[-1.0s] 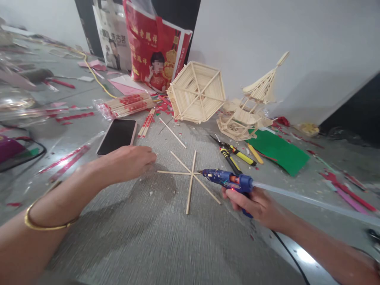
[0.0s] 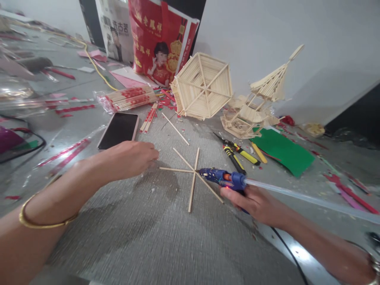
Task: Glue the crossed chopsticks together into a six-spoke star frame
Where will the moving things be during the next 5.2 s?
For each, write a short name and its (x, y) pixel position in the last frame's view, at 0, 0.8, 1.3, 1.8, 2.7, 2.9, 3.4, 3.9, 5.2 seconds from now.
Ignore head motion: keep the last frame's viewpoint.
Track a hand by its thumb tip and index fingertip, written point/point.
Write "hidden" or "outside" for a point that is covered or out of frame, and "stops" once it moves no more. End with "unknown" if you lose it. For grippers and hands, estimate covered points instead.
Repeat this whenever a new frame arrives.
blue hot glue gun: (226, 179) (230, 178) (226, 178) (228, 176) (272, 207) (273, 210) (283, 227) stops
left hand: (151, 162)/(149, 166) (154, 162)/(150, 167) (155, 163)/(152, 167) (156, 163)/(153, 167) (162, 162)/(159, 166) (165, 163)/(163, 167) (172, 164)/(170, 166) (178, 167)/(177, 170) (179, 166)/(176, 170)
right hand: (222, 191)/(232, 201) (226, 189)/(232, 198) (223, 188)/(223, 195) (225, 188)/(224, 194) (278, 210)/(266, 201) (279, 213)/(266, 203) (263, 202)/(254, 198) (212, 177)/(209, 178) (213, 158)/(206, 157)

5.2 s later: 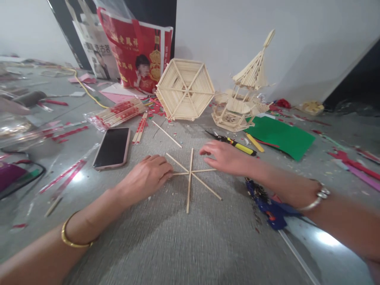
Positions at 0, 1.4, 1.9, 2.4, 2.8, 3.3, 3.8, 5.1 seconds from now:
blue hot glue gun: (267, 206) (267, 206) (267, 206) (267, 206) (267, 206) (267, 206) (267, 206) (296, 186)
left hand: (172, 172)/(171, 175) (188, 145)/(191, 147) (194, 147)/(193, 146) (192, 147)/(193, 148) (191, 147)/(192, 148) (191, 148)/(192, 148) (192, 148)/(192, 148) (182, 135)/(184, 137)
right hand: (205, 157)/(199, 157) (208, 183)/(209, 181) (207, 189)/(208, 186) (207, 188)/(207, 186) (206, 187)/(207, 186) (219, 177)/(218, 175) (281, 194)/(270, 180) (276, 194)/(264, 184)

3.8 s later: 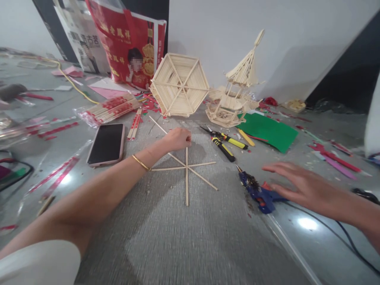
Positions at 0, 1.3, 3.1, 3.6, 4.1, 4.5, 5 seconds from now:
blue hot glue gun: (258, 193) (283, 176) (219, 144) (216, 141) (207, 150) stops
left hand: (187, 144)/(188, 144) (178, 131)/(180, 133) unknown
right hand: (270, 183)/(261, 171) (266, 182)/(256, 174) (215, 154)/(227, 164) (213, 153)/(226, 163) (204, 161)/(222, 166) (201, 163)/(222, 167) (205, 163)/(225, 165)

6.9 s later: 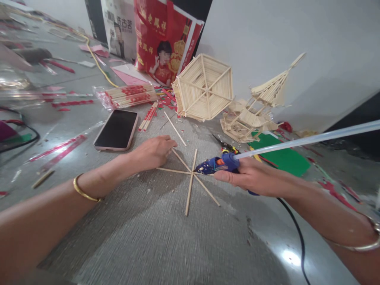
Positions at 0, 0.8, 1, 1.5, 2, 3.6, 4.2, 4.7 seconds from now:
blue hot glue gun: (221, 165) (223, 164) (222, 164) (224, 166) (224, 165) (220, 167) (258, 167) (276, 209)
left hand: (168, 151)/(175, 149) (168, 148)/(175, 149) (168, 149)/(174, 149) (168, 149)/(175, 148) (168, 149)/(175, 149) (167, 150)/(175, 149) (167, 147)/(174, 147) (164, 143)/(172, 139)
right hand: (214, 176)/(234, 179) (217, 176)/(225, 180) (217, 176)/(227, 180) (217, 177)/(224, 181) (218, 176)/(230, 181) (214, 178)/(221, 182) (251, 177)/(247, 181) (285, 212)/(271, 204)

